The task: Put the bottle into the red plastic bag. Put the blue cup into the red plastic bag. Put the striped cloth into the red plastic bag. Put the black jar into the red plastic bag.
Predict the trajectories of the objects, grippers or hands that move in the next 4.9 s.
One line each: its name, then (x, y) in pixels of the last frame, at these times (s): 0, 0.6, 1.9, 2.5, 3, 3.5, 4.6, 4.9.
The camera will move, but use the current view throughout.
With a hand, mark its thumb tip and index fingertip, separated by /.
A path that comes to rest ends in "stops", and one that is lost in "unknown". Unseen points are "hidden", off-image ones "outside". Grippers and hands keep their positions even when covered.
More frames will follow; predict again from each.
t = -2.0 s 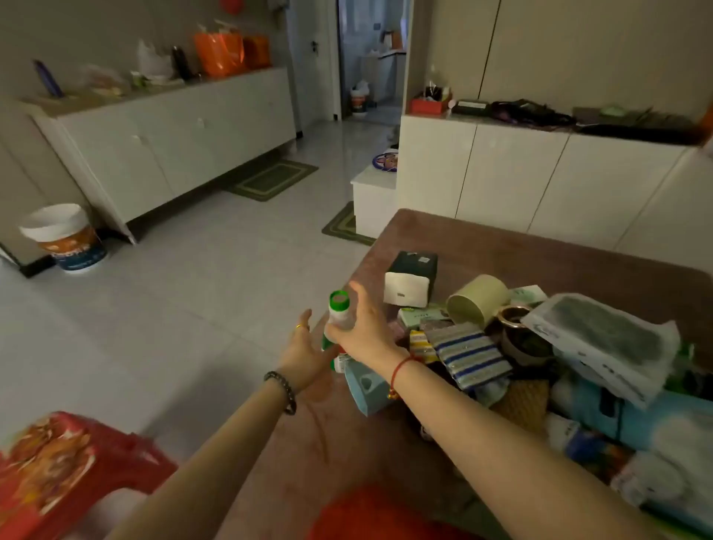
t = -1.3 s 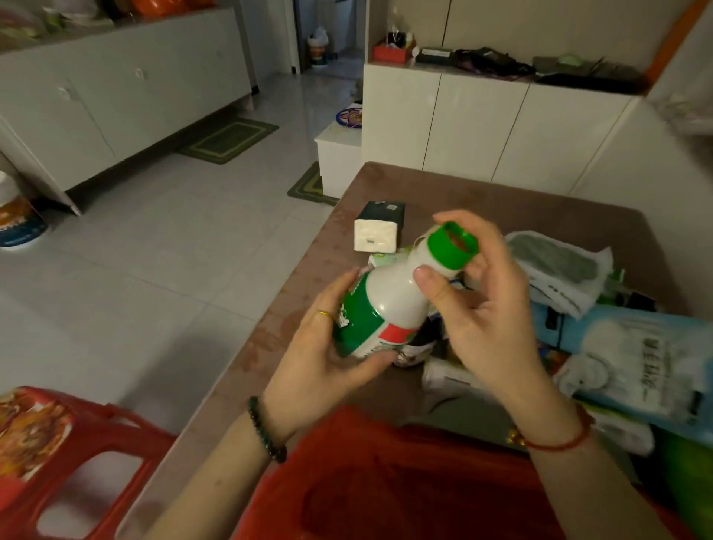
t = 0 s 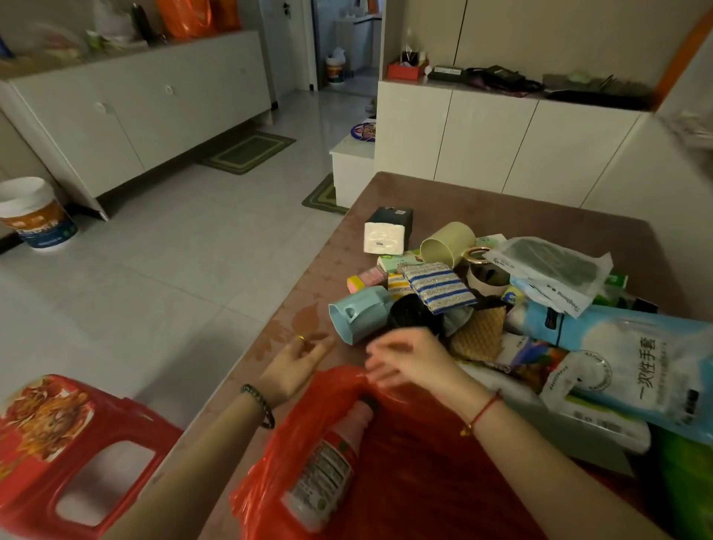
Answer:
light blue cup: (360, 314) (345, 264) (386, 449) stops
blue and white striped sponge cloth: (438, 286) (438, 286) (439, 286) (467, 326) (457, 415) (448, 493) stops
black jar-shaped roll: (414, 316) (414, 316) (414, 316) (414, 316) (414, 316) (414, 316) (404, 523) (355, 532)
red plastic bag: (429, 468) (429, 468) (429, 468) (429, 468) (429, 468) (429, 468) (458, 512) (452, 501)
left hand: (335, 337)/(333, 334) (349, 292)/(330, 258) (415, 294)/(402, 280) (420, 333)/(419, 304) unknown
right hand: (368, 354)/(363, 351) (359, 290)/(366, 286) (446, 289)/(448, 296) (482, 345)/(482, 320) unknown

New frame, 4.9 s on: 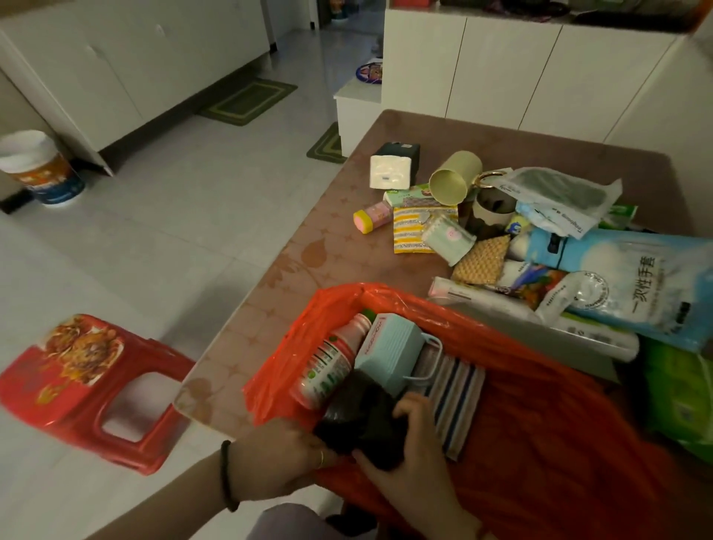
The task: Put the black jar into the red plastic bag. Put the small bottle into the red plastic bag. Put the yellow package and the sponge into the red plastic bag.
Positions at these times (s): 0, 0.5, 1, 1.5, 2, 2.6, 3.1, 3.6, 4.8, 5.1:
black jar-shaped roll: (363, 419) (366, 402) stops
small cotton swab jar: (448, 239) (448, 239) (437, 235) (486, 246) (500, 419) (506, 421) stops
yellow striped sponge cloth: (416, 229) (416, 229) (416, 229) (416, 229) (416, 229) (425, 226) (417, 239) (378, 259) (398, 289) (408, 271)
purple scouring sponge: hidden hidden hidden (425, 201) (425, 201) (425, 201) (421, 216) (417, 229) (396, 245) (405, 212)
orange scouring sponge: (482, 261) (482, 261) (482, 261) (482, 261) (482, 261) (482, 261) (482, 261) (482, 261) (474, 256) (474, 197)
red plastic bag: (451, 418) (433, 409) (433, 409) (433, 409) (398, 403) (407, 375) stops
left hand: (321, 496)/(330, 486) (365, 323)/(384, 306) (424, 237)/(408, 228) (496, 254)/(488, 222) (464, 325)/(468, 306) (409, 220)/(397, 219) (404, 223)/(396, 220) (374, 226)/(369, 238) (396, 230)/(381, 234) (405, 195)/(400, 198)
right hand: (352, 454)/(384, 415) (439, 319)/(431, 305) (430, 257)/(447, 206) (466, 261)/(502, 213) (483, 421)/(520, 411) (448, 225)/(470, 216) (423, 231)/(431, 228) (411, 243)/(429, 211) (467, 269)/(502, 244) (481, 197)/(480, 188)

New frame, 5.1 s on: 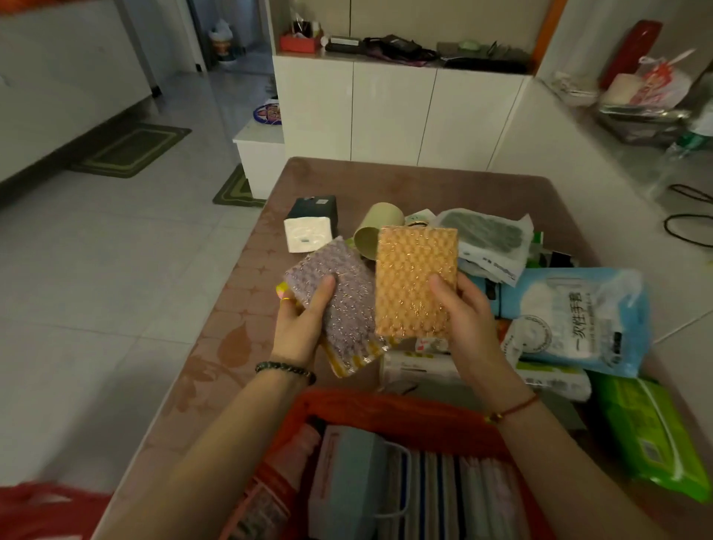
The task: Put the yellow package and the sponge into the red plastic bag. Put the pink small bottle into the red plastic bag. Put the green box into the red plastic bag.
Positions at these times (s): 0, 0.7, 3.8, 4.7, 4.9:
yellow striped sponge cloth: (354, 360) outside hidden hidden hidden
purple scouring sponge: (338, 298) (445, 519) (416, 482) stops
orange scouring sponge: (416, 282) (511, 531) (473, 491) stops
small pink bottle with yellow cap: (283, 291) (283, 291) (573, 521) hidden hidden
dark green tissue pack: (311, 223) (311, 223) (311, 223) (312, 221) (303, 210)
red plastic bag: (384, 468) (377, 508) (410, 498) hidden hidden
left hand: (334, 279)/(329, 281) (411, 420)/(404, 365) (565, 487)/(527, 442) (297, 215)/(315, 228) (287, 217)/(287, 221)
right hand: (421, 275)/(418, 264) (507, 504)/(512, 481) (609, 495)/(596, 436) (319, 209)/(330, 220) (312, 205)/(319, 210)

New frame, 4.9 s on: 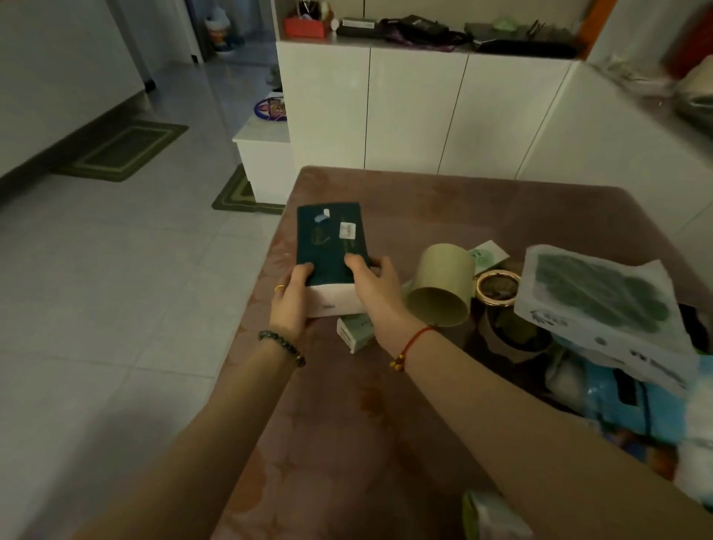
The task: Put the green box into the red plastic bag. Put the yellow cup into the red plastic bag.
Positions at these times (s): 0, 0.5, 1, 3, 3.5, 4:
dark green tissue pack: (332, 256) outside hidden hidden hidden hidden
pale yellow cup with gold handle: (441, 285) (441, 285) (441, 285) (444, 283) outside outside
right hand: (347, 253)/(356, 257) outside unknown

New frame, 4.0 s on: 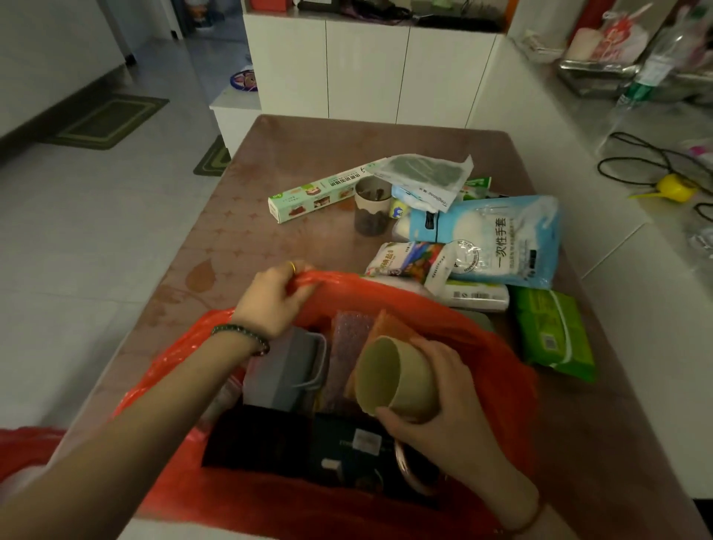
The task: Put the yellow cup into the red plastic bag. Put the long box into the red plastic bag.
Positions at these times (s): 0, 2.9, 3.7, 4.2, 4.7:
pale yellow cup with gold handle: (398, 380) (458, 385) stops
long light green box: (328, 190) (371, 235) (203, 394) (191, 389) (230, 356)
red plastic bag: (334, 406) (334, 371) (357, 377) (328, 380) (318, 374)
left hand: (313, 276)/(315, 280) (233, 327)/(233, 294) (188, 320)/(177, 304) (36, 361)/(44, 367) (24, 328)/(49, 301)
right hand: (370, 421)/(392, 341) (330, 146)/(313, 156) (212, 331)/(228, 333) (212, 312)/(212, 335) (219, 336)/(255, 338)

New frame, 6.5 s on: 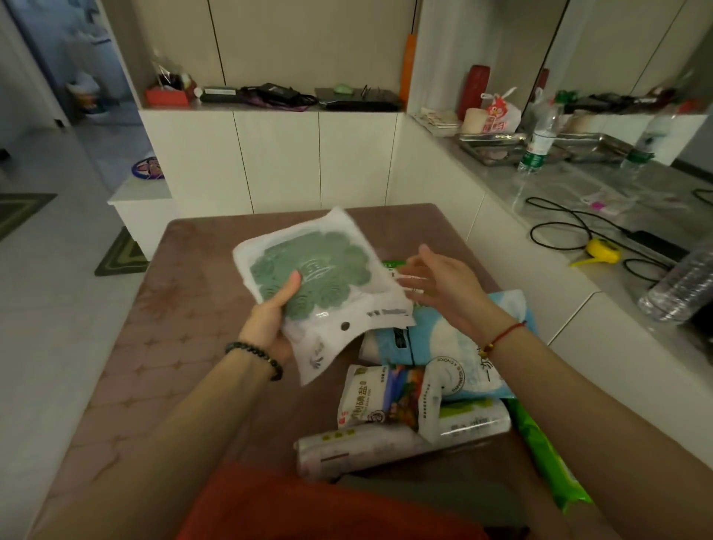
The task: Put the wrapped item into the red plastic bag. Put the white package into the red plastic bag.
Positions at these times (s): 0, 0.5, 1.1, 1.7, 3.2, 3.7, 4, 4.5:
white packet of green flower-shaped mats: (317, 284) (249, 292) (301, 380) outside outside stops
blue and white baby wipes pack: hidden (388, 295) (405, 313) outside outside stops
white salt package with colorful print: (384, 396) (384, 396) (384, 396) (384, 396) (376, 397) (368, 391) (396, 364) outside
red plastic bag: (329, 507) (329, 507) (329, 507) outside outside outside outside outside
left hand: (307, 276)/(316, 271) (236, 283)/(250, 279) (259, 354)/(302, 338) unknown
right hand: (410, 249)/(400, 267) (403, 298)/(410, 308) (480, 281)/(501, 330) outside/(368, 509) (388, 418)/(388, 357) (379, 403)/(381, 381) (414, 356)/(405, 329) outside

